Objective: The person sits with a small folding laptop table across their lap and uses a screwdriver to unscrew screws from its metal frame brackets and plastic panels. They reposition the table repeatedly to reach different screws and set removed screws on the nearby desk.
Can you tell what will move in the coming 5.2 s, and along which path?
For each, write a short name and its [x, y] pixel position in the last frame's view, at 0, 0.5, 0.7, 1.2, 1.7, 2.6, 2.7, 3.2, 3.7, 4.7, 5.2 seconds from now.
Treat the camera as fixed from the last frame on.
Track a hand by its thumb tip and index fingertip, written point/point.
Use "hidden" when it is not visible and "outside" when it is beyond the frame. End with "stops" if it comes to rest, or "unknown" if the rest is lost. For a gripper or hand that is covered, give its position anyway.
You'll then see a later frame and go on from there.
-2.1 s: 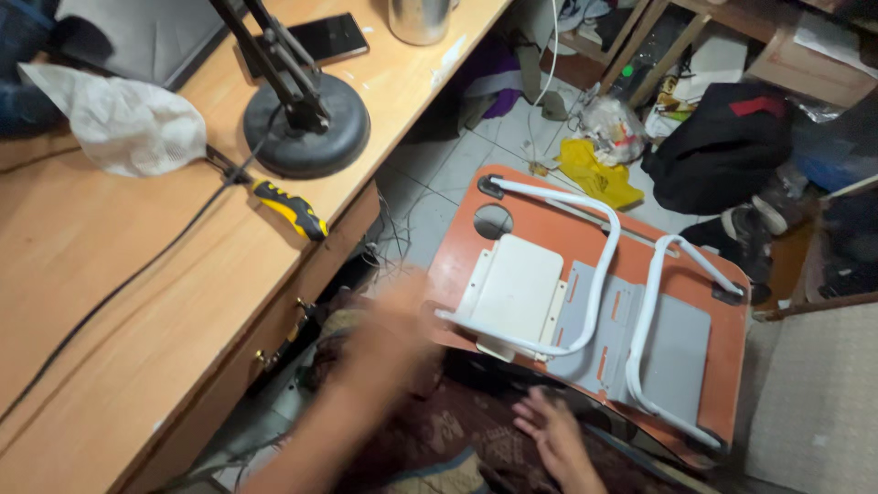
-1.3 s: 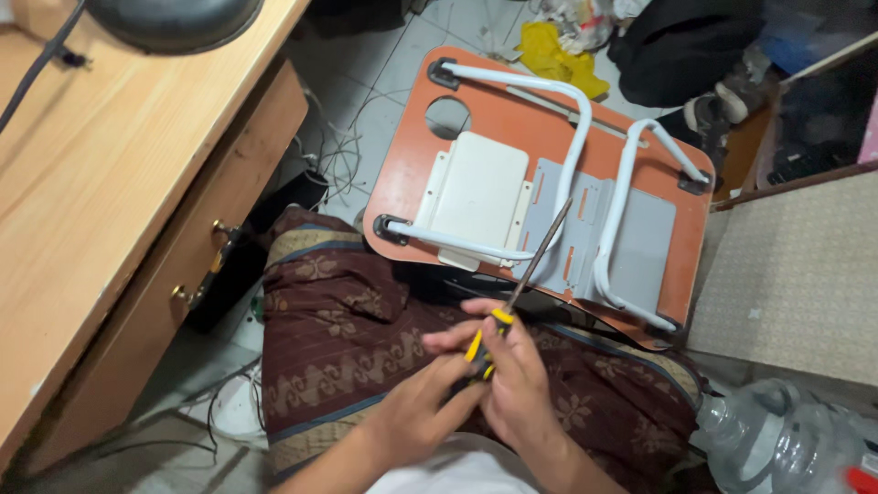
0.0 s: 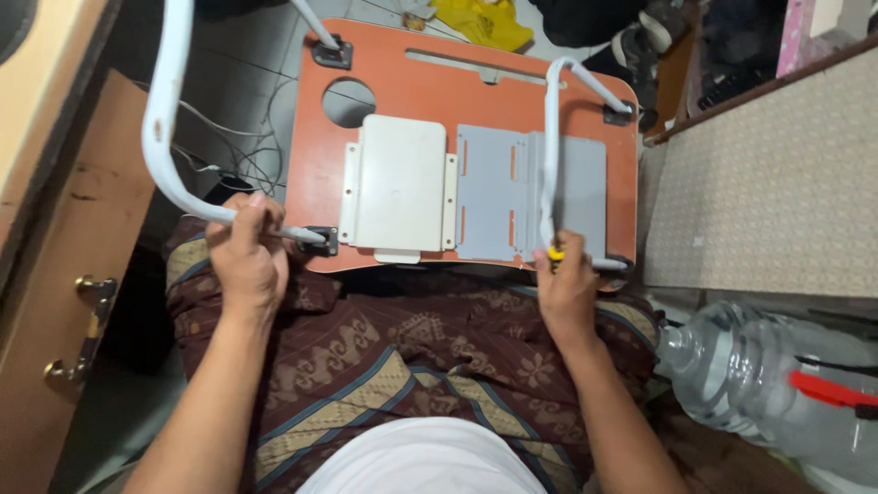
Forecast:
yellow and black screwdriver: [556, 250] [808, 277] [824, 294] [502, 251] [473, 249] [456, 235] [448, 235] [432, 219] [465, 215] [465, 226] [455, 229]
left hand: [260, 203]/[257, 217] [261, 213]/[262, 240] [262, 209]/[269, 242] [423, 287]/[413, 245] [430, 260]/[436, 218] [436, 254]/[439, 213] stops
right hand: [539, 253]/[562, 237] [794, 251]/[808, 254] [820, 268]/[835, 274] [538, 287]/[534, 246] [512, 271]/[512, 251] [488, 247]/[511, 243] [484, 252]/[508, 250] [447, 235]/[484, 215] [491, 248]/[486, 229] [476, 241]/[499, 227] [477, 250]/[464, 224]

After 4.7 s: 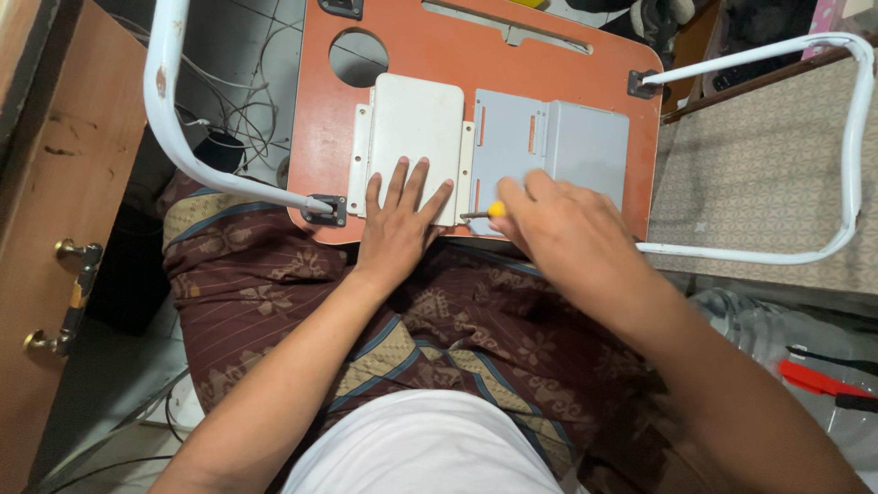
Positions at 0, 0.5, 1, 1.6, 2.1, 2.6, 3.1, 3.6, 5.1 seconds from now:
yellow and black screwdriver: [498, 210] [492, 215] [509, 209] [513, 205] [513, 210] [514, 203] [514, 221] [518, 224] [527, 174]
left hand: [443, 228]/[450, 181] [441, 228]/[450, 182] [440, 227]/[450, 181] [438, 228]/[449, 181] [439, 235]/[449, 182] [463, 223]/[458, 206] [461, 220]/[456, 205] [462, 221]/[457, 206] [438, 229]/[460, 207]
right hand: [491, 222]/[516, 208] [496, 233]/[486, 204] [511, 220]/[544, 201] [507, 228]/[549, 194] [519, 217]/[512, 194] [505, 221]/[541, 195] [517, 238]/[500, 201] [515, 244]/[533, 217] [535, 181]/[546, 156]

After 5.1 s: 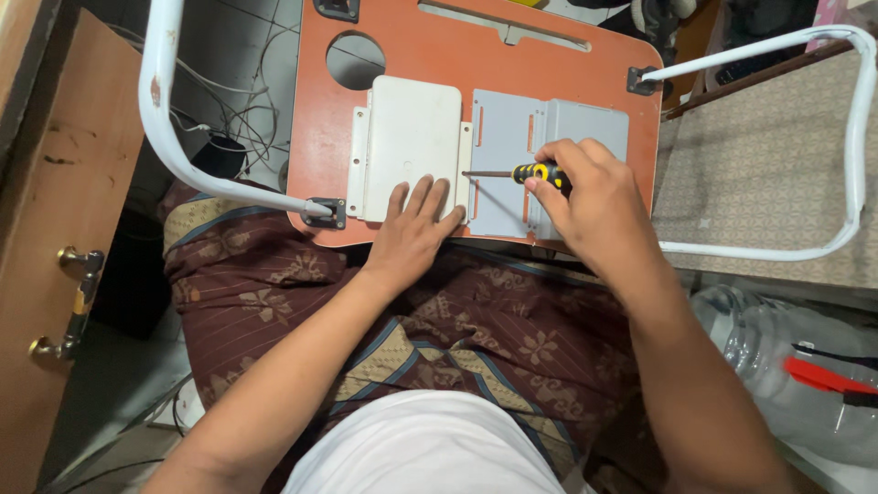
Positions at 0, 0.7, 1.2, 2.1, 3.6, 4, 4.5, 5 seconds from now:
yellow and black screwdriver: [521, 174] [504, 152] [497, 154] [498, 151] [487, 164] [481, 165] [488, 160] [472, 165]
left hand: [435, 229]/[457, 207] [438, 230]/[457, 206] [440, 227]/[458, 205] [471, 175]/[477, 166] [475, 180]/[473, 170] [433, 172]/[439, 153] [434, 172]/[440, 150] [475, 183]/[473, 165]
right hand: [529, 181]/[540, 156] [488, 156]/[519, 139] [489, 156]/[514, 140] [485, 149]/[513, 131] [500, 164]/[522, 156] [500, 168]/[513, 161] [523, 163]/[528, 165] [496, 167]/[507, 164]

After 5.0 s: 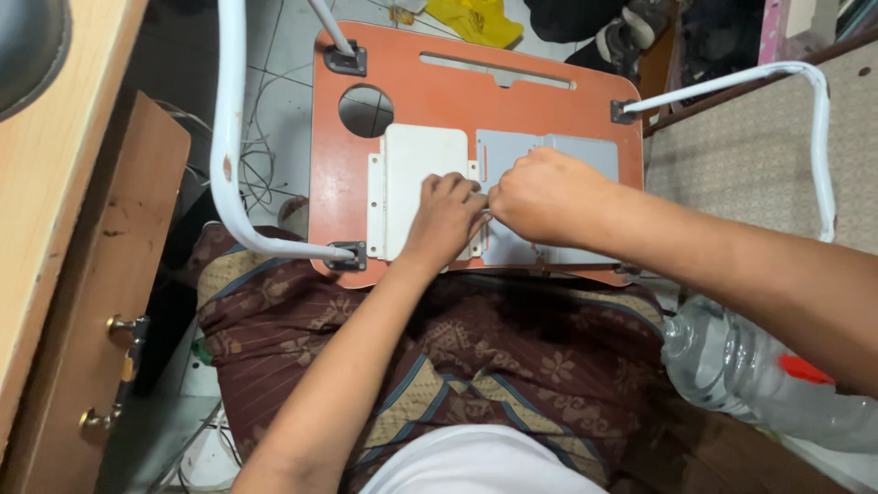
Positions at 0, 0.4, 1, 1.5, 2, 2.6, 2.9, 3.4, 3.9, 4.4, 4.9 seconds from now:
orange folding laptop table: [477, 159] [478, 157] [468, 158] [466, 157] [460, 155] [466, 160] [466, 156] [459, 151] stops
yellow and black screwdriver: [490, 206] [519, 200] [508, 208] [500, 201] [494, 206] [518, 210] [525, 210] [516, 203] [507, 196] [514, 198] [510, 206]
left hand: [485, 219]/[482, 202] [443, 168]/[443, 141] [440, 164]/[431, 133] [437, 164]/[430, 133] [440, 163]/[432, 131] [521, 223]/[516, 215] [526, 222]/[514, 218] [432, 150]/[415, 121] stops
right hand: [514, 206]/[523, 203] [522, 208]/[530, 195] [538, 217]/[535, 220] [545, 218]/[536, 213] [537, 225]/[519, 201] [527, 237]/[528, 208] [528, 216]/[539, 230] [518, 205]/[518, 220] [513, 203]/[529, 212] [522, 208]/[542, 213] [526, 207]/[519, 188]

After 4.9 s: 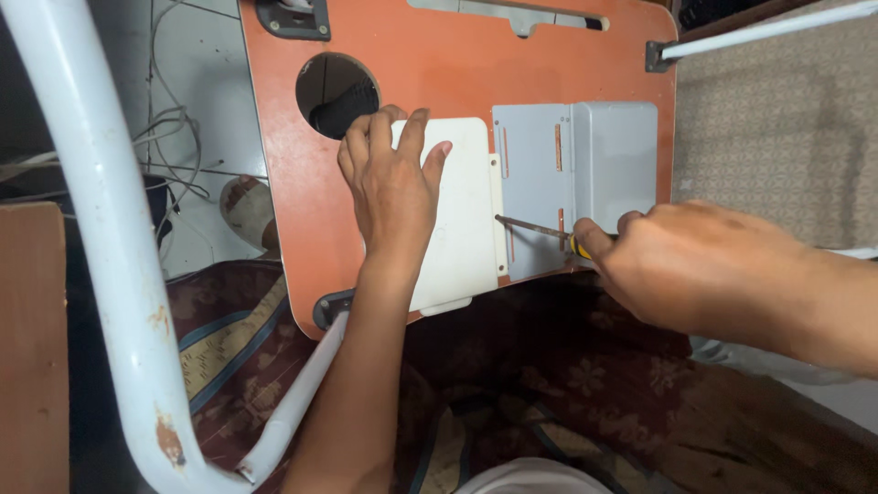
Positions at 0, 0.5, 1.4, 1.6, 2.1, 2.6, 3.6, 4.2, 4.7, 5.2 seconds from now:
orange folding laptop table: [477, 148] [480, 148] [486, 147] [491, 147] [504, 157] [507, 160] [502, 166] [500, 164] [503, 161] [515, 170]
yellow and black screwdriver: [573, 243] [565, 231] [563, 235] [575, 240] [575, 237] [575, 235] [583, 228] [565, 237] [594, 224] [591, 248]
left hand: [448, 150]/[423, 115] [448, 149]/[424, 116] [441, 148]/[420, 114] [441, 147]/[420, 113] [513, 243]/[524, 205] [512, 227]/[519, 210] [510, 232]/[528, 199] [518, 230]/[523, 217] [508, 225]/[517, 210] [497, 206]/[501, 179]
right hand: [601, 250]/[580, 214] [649, 251]/[588, 219] [584, 273]/[599, 232] [559, 272]/[581, 203] [581, 263]/[589, 245] [571, 210]/[620, 249] [596, 251]/[609, 210] [572, 243]/[616, 223] [598, 244]/[650, 197] [612, 260]/[643, 228]

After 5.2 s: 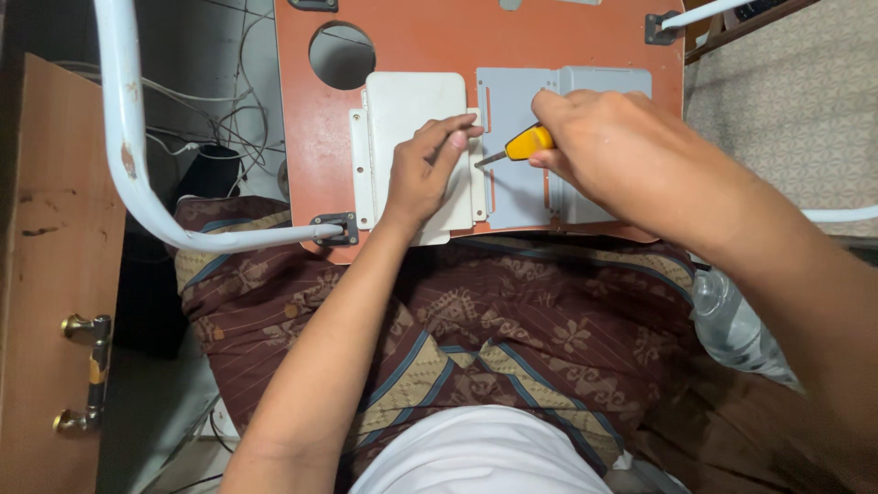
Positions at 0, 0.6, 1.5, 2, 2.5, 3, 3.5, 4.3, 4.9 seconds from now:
orange folding laptop table: [480, 106] [477, 106] [462, 117] [464, 115] [465, 116] [465, 108] [473, 111] stops
yellow and black screwdriver: [513, 150] [520, 149] [540, 149] [544, 152] [555, 159] [519, 157] [511, 158] [513, 158] [516, 141]
left hand: [461, 137]/[472, 117] [457, 129]/[467, 110] [496, 168]/[508, 158] [497, 171]/[504, 163] [494, 175]/[503, 166] [497, 180]/[501, 165] [490, 181]/[492, 169] [491, 179]/[492, 167] [444, 186]/[447, 145]
right hand: [532, 161]/[562, 131] [532, 154]/[557, 133] [575, 164]/[585, 134] [610, 145]/[558, 117] [598, 164]/[574, 116] [548, 169]/[571, 141] [513, 175]/[551, 151] [531, 186]/[523, 144] [543, 174]/[499, 149]

